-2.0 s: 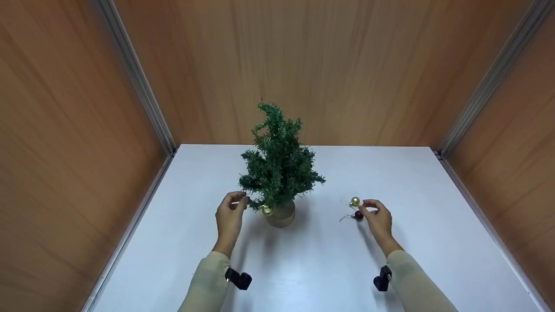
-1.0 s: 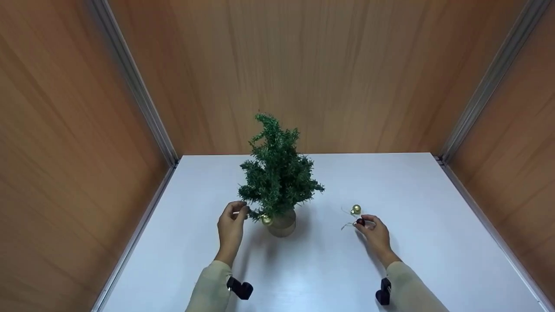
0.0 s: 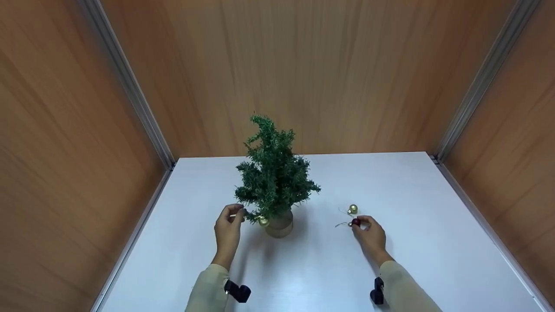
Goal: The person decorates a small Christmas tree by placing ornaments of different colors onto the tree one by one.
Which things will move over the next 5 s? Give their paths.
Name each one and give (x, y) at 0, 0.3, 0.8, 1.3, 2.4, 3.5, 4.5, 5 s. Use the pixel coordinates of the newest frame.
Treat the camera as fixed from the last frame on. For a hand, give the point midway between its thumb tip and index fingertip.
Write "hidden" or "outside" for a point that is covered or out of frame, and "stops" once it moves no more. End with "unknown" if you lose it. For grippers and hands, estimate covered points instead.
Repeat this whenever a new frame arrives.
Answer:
red ball ornament: (356, 222) (356, 221) (356, 220) (356, 219) (359, 214) (351, 208) (349, 204) (348, 202)
right hand: (351, 222) (351, 221) (351, 221) (351, 219) (354, 214) (346, 208) (345, 204) (343, 201)

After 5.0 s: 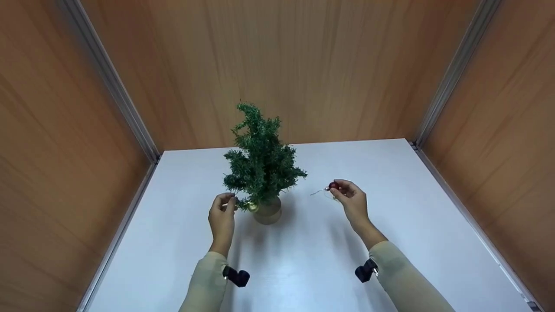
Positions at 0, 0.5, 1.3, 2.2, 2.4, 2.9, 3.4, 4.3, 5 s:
red ball ornament: (333, 185) (332, 186) (332, 177) (327, 177) (325, 178) (321, 181) (318, 181) (312, 185) (307, 187)
right hand: (329, 185) (328, 185) (328, 178) (323, 178) (321, 179) (317, 180) (313, 182) (308, 185) (303, 188)

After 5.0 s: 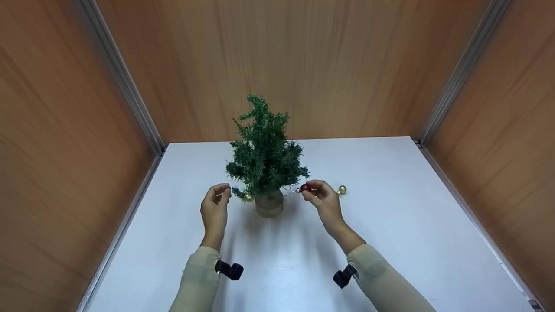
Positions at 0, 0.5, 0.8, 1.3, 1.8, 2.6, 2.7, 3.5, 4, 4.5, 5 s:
red ball ornament: (305, 188) (303, 189) (302, 189) (299, 189) (298, 190) (294, 193) (293, 193) (289, 197) stops
left hand: (225, 187) (229, 187) (232, 188) (240, 187) (251, 189) (267, 192) (269, 192) (275, 191) (275, 190) (276, 188) (280, 186)
right hand: (300, 188) (299, 189) (299, 188) (296, 189) (295, 190) (292, 191) (291, 191) (286, 194) (286, 196) (288, 193) (283, 188)

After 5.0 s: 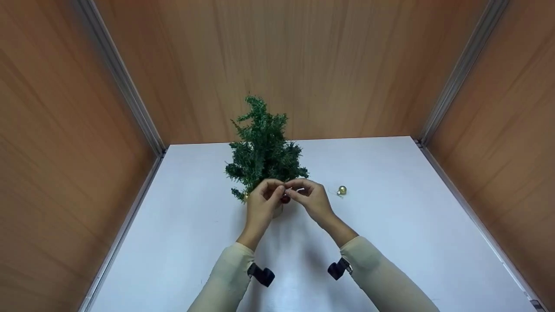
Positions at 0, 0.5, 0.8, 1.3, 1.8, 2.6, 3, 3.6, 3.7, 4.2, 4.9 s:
red ball ornament: (285, 198) (286, 198) (286, 197) (288, 193) (289, 182) (290, 170) stops
left hand: (279, 186) (280, 184) (280, 182) (281, 179) (282, 170) (281, 156) (281, 154) (280, 155) (280, 155) (280, 158) (277, 160)
right hand: (282, 188) (281, 187) (282, 185) (284, 180) (285, 170) (286, 155) (286, 152) (286, 152) (286, 152) (286, 158) (289, 160)

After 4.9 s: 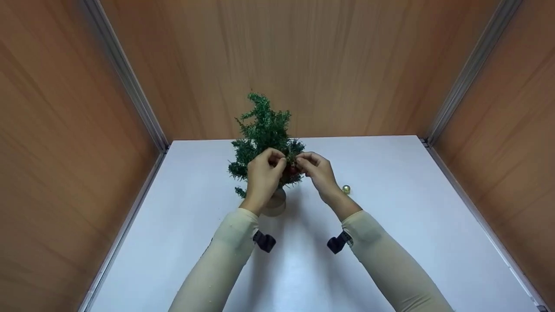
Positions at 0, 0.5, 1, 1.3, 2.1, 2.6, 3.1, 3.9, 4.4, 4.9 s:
left hand: (280, 158) (251, 155) (238, 172) (233, 181) (236, 188) stops
right hand: (293, 158) (300, 159) (321, 162) (336, 166) (348, 176) (347, 182) (345, 183) stops

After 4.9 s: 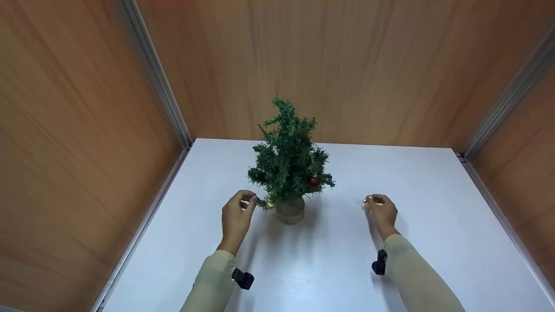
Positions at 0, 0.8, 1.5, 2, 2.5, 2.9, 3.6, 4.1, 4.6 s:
gold ball ornament: (369, 199) (367, 192) (363, 186) (360, 186) (360, 188) (361, 189) (367, 185) (372, 178) (371, 176)
right hand: (366, 197) (364, 190) (359, 183) (356, 183) (357, 185) (358, 186) (362, 182) (365, 175) (364, 174)

